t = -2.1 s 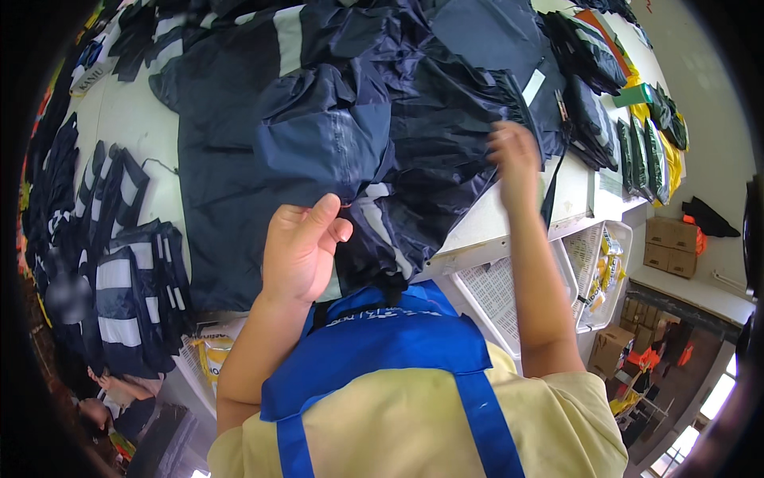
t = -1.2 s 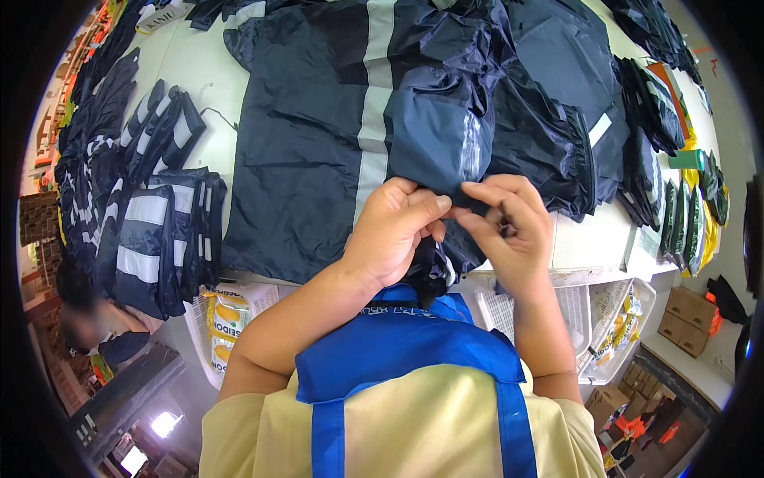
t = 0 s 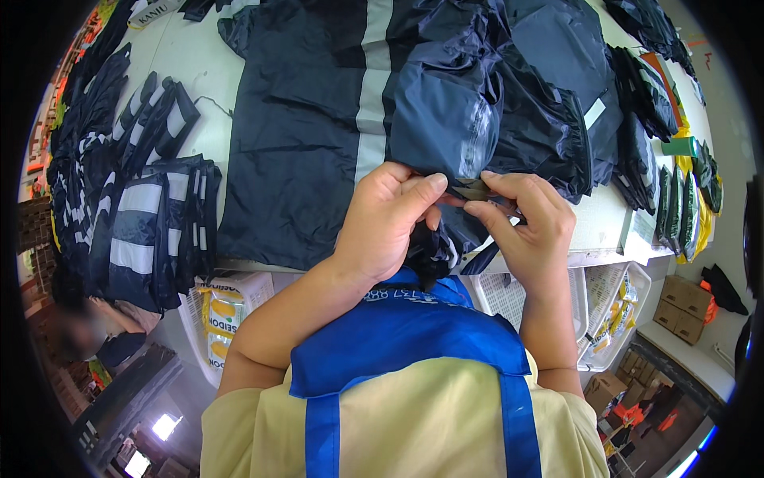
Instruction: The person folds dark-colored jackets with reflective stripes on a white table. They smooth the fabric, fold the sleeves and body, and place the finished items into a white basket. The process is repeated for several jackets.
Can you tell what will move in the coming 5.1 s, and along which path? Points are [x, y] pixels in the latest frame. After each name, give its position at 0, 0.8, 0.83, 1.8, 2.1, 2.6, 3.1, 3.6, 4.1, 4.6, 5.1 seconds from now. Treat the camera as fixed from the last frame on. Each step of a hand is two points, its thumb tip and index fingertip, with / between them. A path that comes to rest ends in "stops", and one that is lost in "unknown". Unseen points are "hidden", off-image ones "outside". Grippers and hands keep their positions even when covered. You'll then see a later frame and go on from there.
dark navy jacket with reflective stripes: [380, 125] [374, 122] [375, 121] [368, 119] [373, 123] [390, 149] [386, 149] [383, 150] [386, 149] stops
thread snips with black strap: [483, 194] [474, 232] [464, 233] [494, 219] [527, 202] [548, 191] hidden hidden hidden hidden hidden
left hand: [437, 177]/[447, 182] [405, 156]/[427, 146] [400, 155]/[423, 142] [386, 199]/[387, 185] [338, 218]/[348, 182] [243, 231]/[251, 219] [243, 206]/[247, 192] [243, 211]/[235, 205] [257, 203]/[243, 189] [241, 190]/[237, 186] [267, 273]/[265, 250]
right hand: [472, 204]/[490, 181] [480, 212]/[476, 197] [469, 220]/[463, 205] [444, 215]/[464, 217] [423, 211]/[443, 205] [553, 196]/[553, 193] [440, 272]/[424, 237] [461, 220]/[472, 191] [459, 218]/[473, 185] [457, 224]/[470, 190] [483, 275]/[474, 254]

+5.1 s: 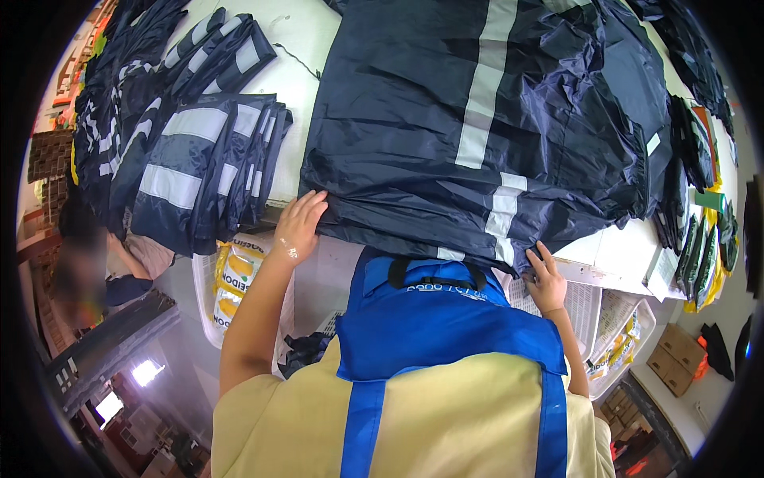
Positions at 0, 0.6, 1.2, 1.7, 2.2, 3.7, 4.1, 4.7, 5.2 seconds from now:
dark navy jacket with reflective stripes: [480, 137] [473, 145] [476, 150] [474, 166] [495, 152] [489, 137] [486, 145] [481, 116] [482, 129]
thread snips with black strap: hidden hidden hidden hidden hidden hidden hidden [582, 78] [602, 144]
left hand: [319, 234]/[326, 209] [310, 132]/[301, 118] [317, 184]/[304, 179] [399, 122]/[399, 96] [543, 1]/outside [501, 149]/[505, 139] [359, 83]/[319, 73] [427, 103]/[417, 95] [482, 129]/[488, 124]
right hand: [532, 277]/[530, 255] [588, 188]/[593, 188] [592, 244]/[599, 252] [597, 166]/[606, 160] [545, 159]/[547, 142] [582, 175]/[599, 149] [592, 202]/[595, 185] [562, 96]/[553, 88] [556, 164]/[554, 147]

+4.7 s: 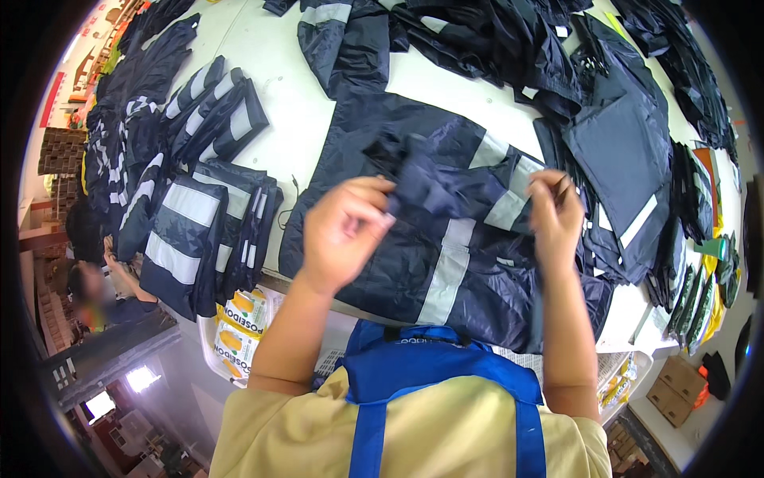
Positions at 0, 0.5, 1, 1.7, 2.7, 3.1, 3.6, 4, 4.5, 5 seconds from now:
dark navy jacket with reflective stripes: [448, 227] [445, 245] [464, 256] [459, 229] [448, 209] [448, 206] [445, 215] [411, 249] [452, 278] [452, 262]
thread snips with black strap: [559, 191] [549, 280] [568, 290] hidden [643, 248] [643, 248] [643, 248] [643, 248] [643, 248] hidden
left hand: [390, 221]/[377, 219] [443, 248]/[456, 232] [464, 299]/[463, 233] [341, 129]/[348, 123] [363, 105]/[359, 91] [364, 88]/[354, 62] [369, 93]/[385, 87] [297, 216]/[300, 211] [349, 234]/[352, 203] [350, 240]/[345, 209]
right hand: [543, 190]/[535, 178] [518, 280]/[517, 265] [535, 283]/[533, 267] [617, 203]/[633, 188] [538, 184]/[550, 163] [527, 210]/[528, 183] [555, 187]/[557, 170] [528, 335]/[529, 328] [572, 311]/[579, 293] [626, 273]/[623, 263]

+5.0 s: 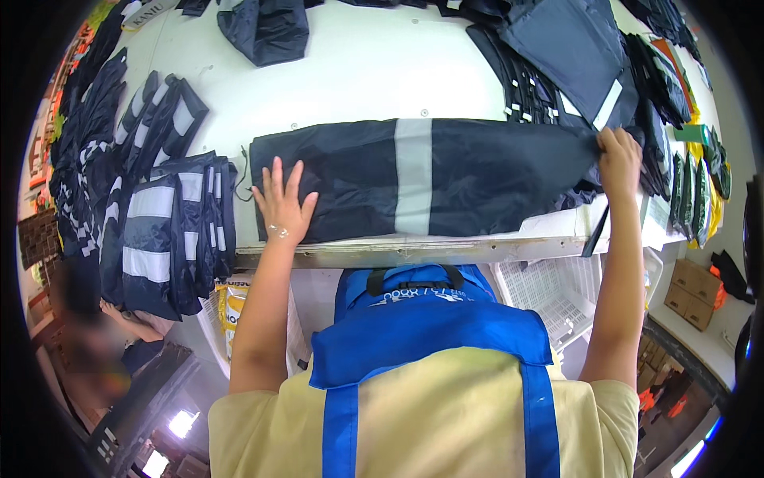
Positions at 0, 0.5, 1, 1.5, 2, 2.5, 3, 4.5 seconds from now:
dark navy jacket with reflective stripes: [418, 179] [419, 168] [416, 174] [451, 169] [383, 187] [337, 158] [345, 185] [456, 188]
folded navy trousers with reflective stripes: [149, 245] [149, 245] [149, 245] [149, 245] [149, 245] [156, 256] [134, 179] [352, 189]
left hand: [313, 194]/[299, 164] [314, 183]/[302, 157] [291, 200]/[285, 172] [426, 201]/[417, 165] [383, 213]/[361, 179] [377, 193]/[366, 165] [389, 204]/[365, 173] [324, 212]/[304, 180]
right hand: [608, 153]/[601, 143] [442, 182]/[449, 149] [340, 161]/[355, 142] [418, 146]/[435, 134] [352, 145]/[359, 111] [188, 299]/[155, 305] [119, 202]/[106, 186] [401, 209]/[408, 169]

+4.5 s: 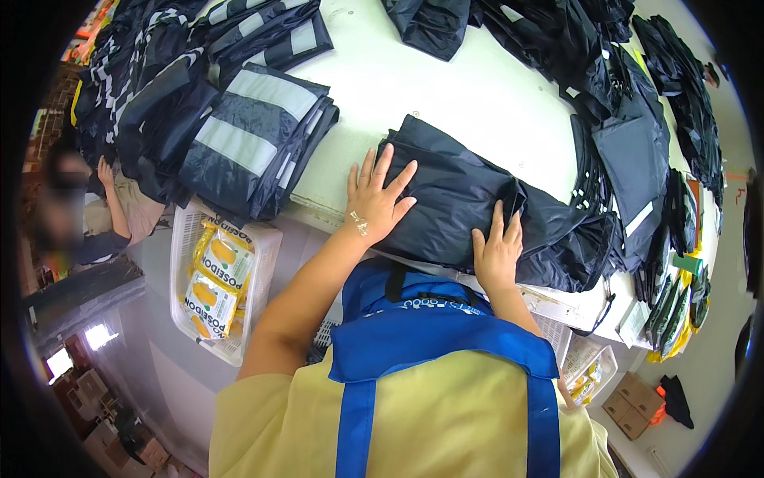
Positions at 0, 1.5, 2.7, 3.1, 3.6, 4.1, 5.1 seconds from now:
dark navy jacket with reflective stripes: [537, 233] [550, 187] [512, 194] [514, 192] [511, 197] [499, 204] [516, 203]
left hand: [414, 201]/[419, 164] [558, 211]/[569, 182] [522, 124]/[506, 130] [517, 123]/[512, 105] [510, 180]/[520, 148] [480, 177]/[460, 166] [501, 194]/[493, 188]
right hand: [476, 230]/[500, 201] [540, 250]/[546, 211] [491, 194]/[511, 168] [482, 195]/[495, 170] [505, 203]/[539, 195] [525, 227]/[530, 234] [532, 224]/[551, 209]

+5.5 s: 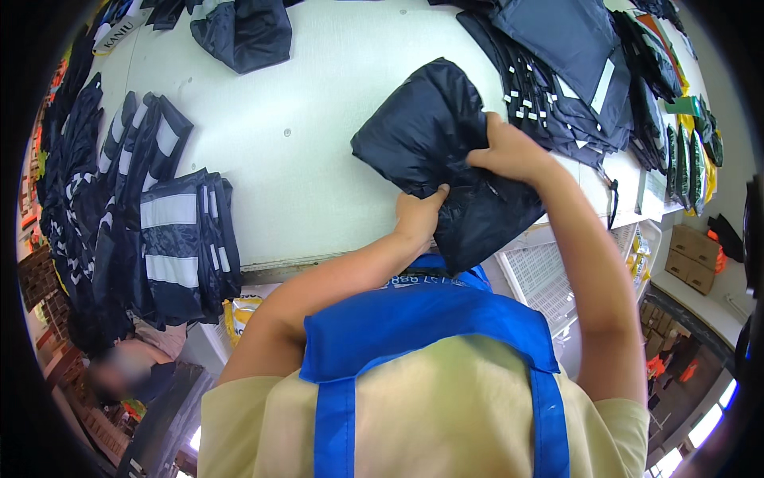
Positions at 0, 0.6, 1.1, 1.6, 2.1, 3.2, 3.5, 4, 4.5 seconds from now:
dark navy jacket with reflective stripes: [448, 161] [468, 173] [519, 194] [579, 211] [587, 217] [485, 228] [498, 243] [503, 208] [477, 189]
navy storage pouch with white label: [561, 45] [561, 45] [561, 45] [569, 39] [468, 142] [442, 156] [435, 125] [504, 93] [480, 95]
left hand: [446, 187]/[441, 185] [476, 223]/[468, 195] [508, 72]/[511, 62] [517, 60]/[518, 50] [396, 87]/[368, 81] [406, 193]/[431, 173] [469, 231]/[482, 218] [431, 188]/[442, 152] [411, 189]/[432, 173]
right hand: [468, 169]/[491, 121] [462, 218]/[505, 164] [528, 236]/[558, 189] [568, 246]/[598, 209] [575, 248]/[594, 220] [509, 242]/[511, 189] [493, 212]/[521, 156] [503, 170]/[531, 128] [494, 147]/[499, 149]

